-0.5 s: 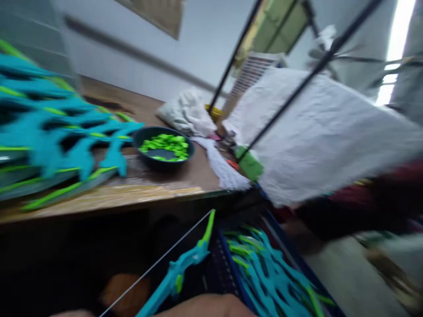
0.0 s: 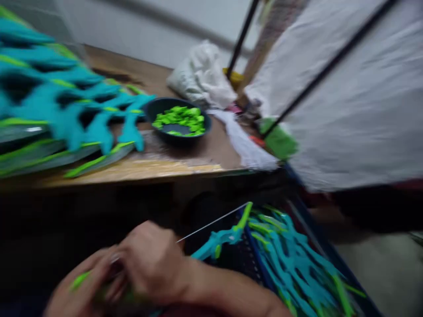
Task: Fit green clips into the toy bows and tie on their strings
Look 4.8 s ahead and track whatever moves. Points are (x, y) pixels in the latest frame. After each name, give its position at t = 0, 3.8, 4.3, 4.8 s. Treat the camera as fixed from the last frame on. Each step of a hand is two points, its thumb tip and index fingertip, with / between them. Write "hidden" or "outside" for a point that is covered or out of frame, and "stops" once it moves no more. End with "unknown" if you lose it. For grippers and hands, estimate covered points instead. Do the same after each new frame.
right hand: (96, 289)/(117, 277) (131, 236)/(137, 236) unknown

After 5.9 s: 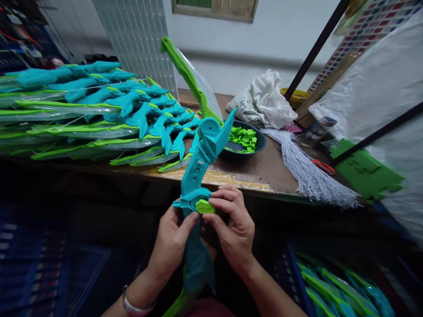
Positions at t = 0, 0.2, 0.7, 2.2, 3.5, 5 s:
teal and green toy bow: (196, 203) (196, 206) (201, 210) (165, 198) (182, 199) (200, 223)
green plastic clip: (205, 207) (205, 208) (208, 214) (156, 199) hidden (202, 229)
left hand: (198, 210)/(197, 205) (200, 214)/(200, 206) (203, 216)/(203, 216) (152, 190)/(171, 184) (191, 193)/(204, 204) (205, 219)/(198, 204)
right hand: (208, 212)/(209, 204) (208, 212)/(209, 204) (213, 219)/(213, 197) (238, 141)/(240, 138) (196, 194)/(196, 194) (208, 248)/(220, 242)

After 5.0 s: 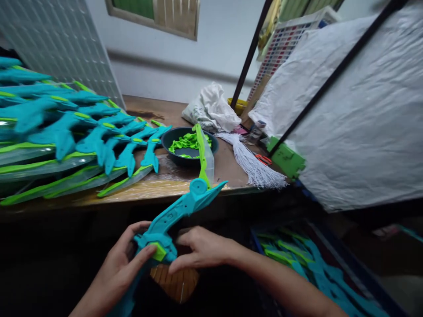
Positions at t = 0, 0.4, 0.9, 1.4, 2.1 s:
teal and green toy bow: (156, 245) (156, 270) (158, 270) (153, 277) (156, 271)
green plastic clip: (157, 252) (159, 278) (160, 272) (154, 277) (158, 268)
left hand: (159, 239)/(152, 223) (159, 278)/(159, 253) (156, 288)/(164, 270) (147, 299)/(157, 277) (149, 288)/(160, 270)
right hand: (169, 270)/(183, 258) (250, 175)/(250, 174) (250, 174)/(253, 171) (250, 176)/(253, 174) (236, 180)/(234, 181)

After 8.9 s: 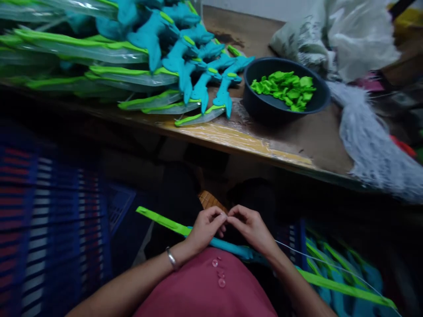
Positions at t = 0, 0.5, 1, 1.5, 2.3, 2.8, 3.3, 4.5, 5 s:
teal and green toy bow: (241, 252) (241, 252) (241, 254) (217, 255) (243, 251) (239, 251) (203, 241) (255, 252) (259, 254)
white bow string: (307, 255) (281, 257) (219, 223) (177, 230) (171, 246) (161, 241) hidden (292, 241) (292, 242)
left hand: (227, 214)/(225, 220) (220, 210)/(218, 218) (158, 236)/(155, 235) (175, 227)/(171, 228) (184, 245)/(181, 222) (184, 233)/(184, 208) (193, 221)/(187, 192) (202, 197)/(208, 201) (202, 196)/(204, 205)
right hand: (227, 217)/(228, 220) (220, 214)/(220, 215) (218, 217)/(222, 224) (185, 222)/(188, 233) (180, 242)/(177, 253) (177, 241)/(168, 246) (186, 227)/(176, 215) (205, 197)/(210, 195) (203, 199)/(210, 205)

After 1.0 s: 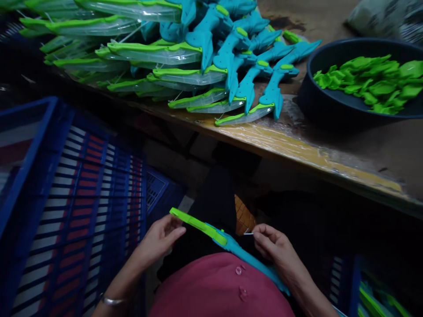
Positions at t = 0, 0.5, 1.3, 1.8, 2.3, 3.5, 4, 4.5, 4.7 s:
teal and green toy bow: (271, 275) (246, 270) (278, 277) (274, 275) (230, 248) (295, 284) (300, 288) (311, 292) (311, 290)
white bow string: (250, 234) (212, 236) (208, 252) (197, 242) hidden (373, 302) (369, 301) (366, 302) (371, 303)
left hand: (189, 231)/(185, 228) (210, 231)/(205, 230) (219, 254)/(216, 227) (219, 240)/(218, 213) (226, 227)/(222, 197) (240, 207)/(246, 213) (239, 205)/(241, 215) (241, 203)/(240, 216) (242, 204)/(240, 213)
right hand: (251, 229)/(252, 236) (221, 230)/(222, 242) (217, 251)/(214, 262) (212, 248)/(204, 250) (221, 234)/(211, 220) (245, 208)/(250, 208) (243, 210)/(248, 218) (252, 211)/(248, 216) (253, 213)/(250, 219)

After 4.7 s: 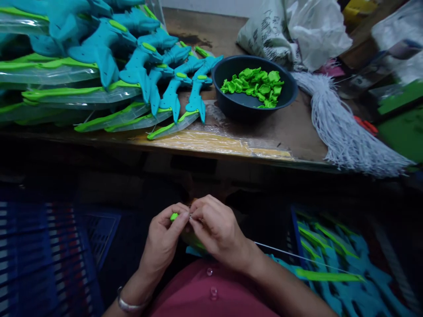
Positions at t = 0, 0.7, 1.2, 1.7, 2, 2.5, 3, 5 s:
teal and green toy bow: (261, 258) (261, 258) (260, 261) (254, 260) (256, 259) (258, 264) (256, 267) outside
white bow string: (281, 251) (274, 247) (277, 252) (270, 247) (272, 247) (275, 252) (281, 251) outside
right hand: (194, 219)/(192, 226) (195, 216)/(198, 220) (195, 217)/(194, 225) (196, 222)/(191, 225) (203, 219)/(198, 225) (193, 224)/(191, 228) (209, 226)/(212, 235) unknown

